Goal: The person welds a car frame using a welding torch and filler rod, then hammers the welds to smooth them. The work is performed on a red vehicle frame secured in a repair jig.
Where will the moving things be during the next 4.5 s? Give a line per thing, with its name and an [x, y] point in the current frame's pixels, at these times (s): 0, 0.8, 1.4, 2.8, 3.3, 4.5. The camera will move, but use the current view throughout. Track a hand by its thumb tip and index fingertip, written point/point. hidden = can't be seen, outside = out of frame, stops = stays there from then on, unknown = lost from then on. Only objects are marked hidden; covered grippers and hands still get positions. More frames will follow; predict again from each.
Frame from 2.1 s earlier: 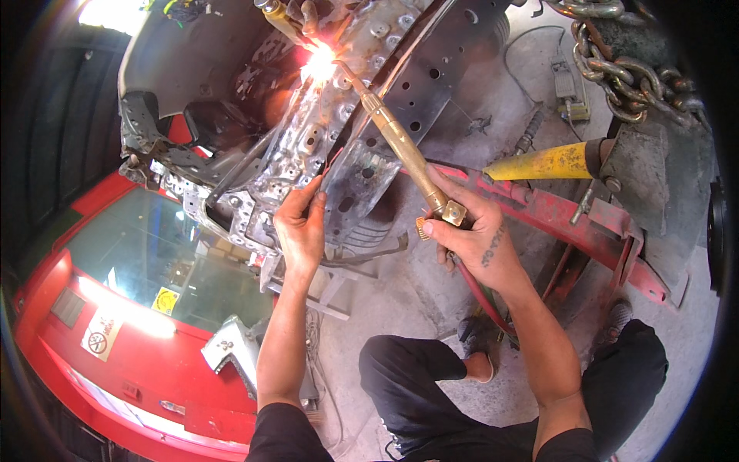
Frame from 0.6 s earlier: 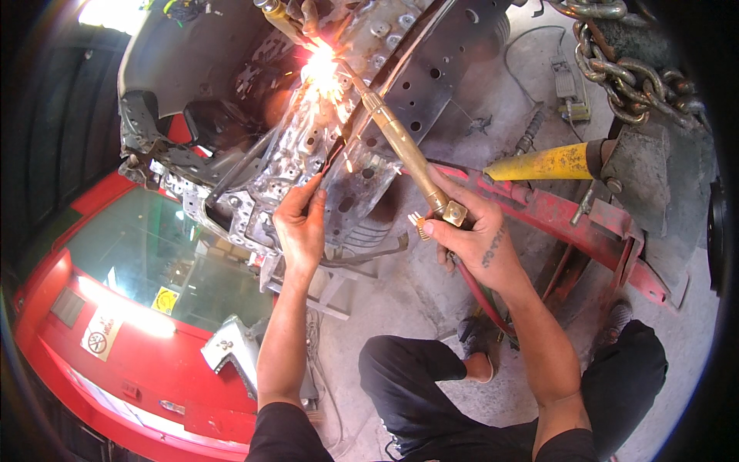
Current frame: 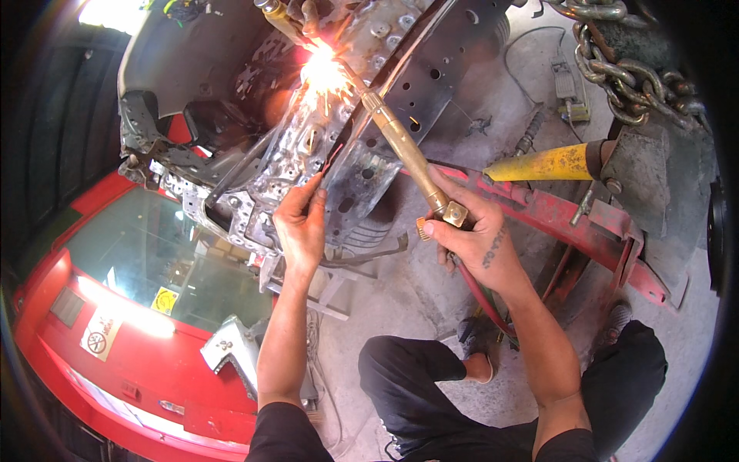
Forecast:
brass welding torch: [397, 139] [397, 138] [397, 138] [397, 139] [398, 139] [462, 231]
thin filler rod: [323, 139] [324, 138] [324, 138] [347, 168] [356, 191] [444, 301]
left hand: [322, 192]/[319, 176] [320, 191]/[317, 175] [320, 191]/[317, 174] [341, 226]/[339, 209] [349, 241]/[346, 224] [439, 311]/[443, 300]
right hand: [426, 228]/[426, 174] [425, 229]/[425, 175] [426, 228]/[426, 175] [425, 226]/[424, 173] [425, 228]/[425, 173] [457, 326]/[475, 273]

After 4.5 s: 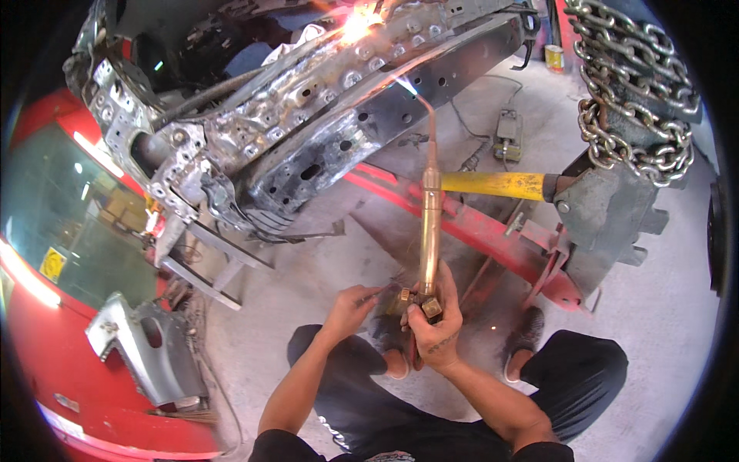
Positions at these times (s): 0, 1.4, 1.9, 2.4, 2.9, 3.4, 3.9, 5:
brass welding torch: [431, 219] [471, 255] [410, 302] [370, 309] [375, 304] [396, 303] [406, 297] [437, 295]
thin filler rod: [381, 290] [376, 290] hidden hidden hidden hidden hidden [410, 313]
left hand: [376, 300]/[379, 289] [366, 297]/[367, 279] [390, 296]/[404, 296] [371, 299]/[377, 304] [376, 297]/[382, 300] [395, 299]/[401, 308] [406, 302]/[413, 311] [411, 316]/[419, 308]
right hand: [416, 309]/[439, 259] [455, 324]/[482, 280] [412, 357]/[425, 315] [383, 359]/[389, 321] [390, 348]/[395, 315] [402, 351]/[408, 319] [403, 351]/[415, 317] [427, 346]/[441, 312]

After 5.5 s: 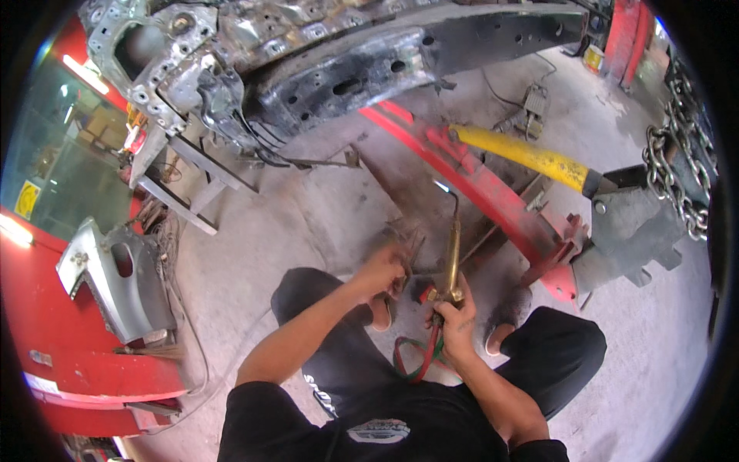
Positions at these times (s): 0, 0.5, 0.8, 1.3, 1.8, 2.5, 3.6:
brass welding torch: [453, 254] [452, 248] [459, 241] [454, 246] [455, 242] [429, 252] [432, 255]
thin filler rod: [411, 251] [411, 248] [405, 235] [399, 232] [400, 233] [407, 253] hidden
left hand: [403, 274]/[411, 256] [403, 265]/[406, 228] [396, 256]/[402, 226] [391, 238]/[399, 227] [400, 245]/[403, 223] [413, 248]/[420, 260] [433, 259]/[430, 264]
right hand: [439, 305]/[452, 271] [439, 299]/[455, 265] [445, 297]/[461, 263] [444, 299]/[460, 266] [446, 301]/[463, 263] [419, 318]/[438, 276] [416, 322]/[441, 276]

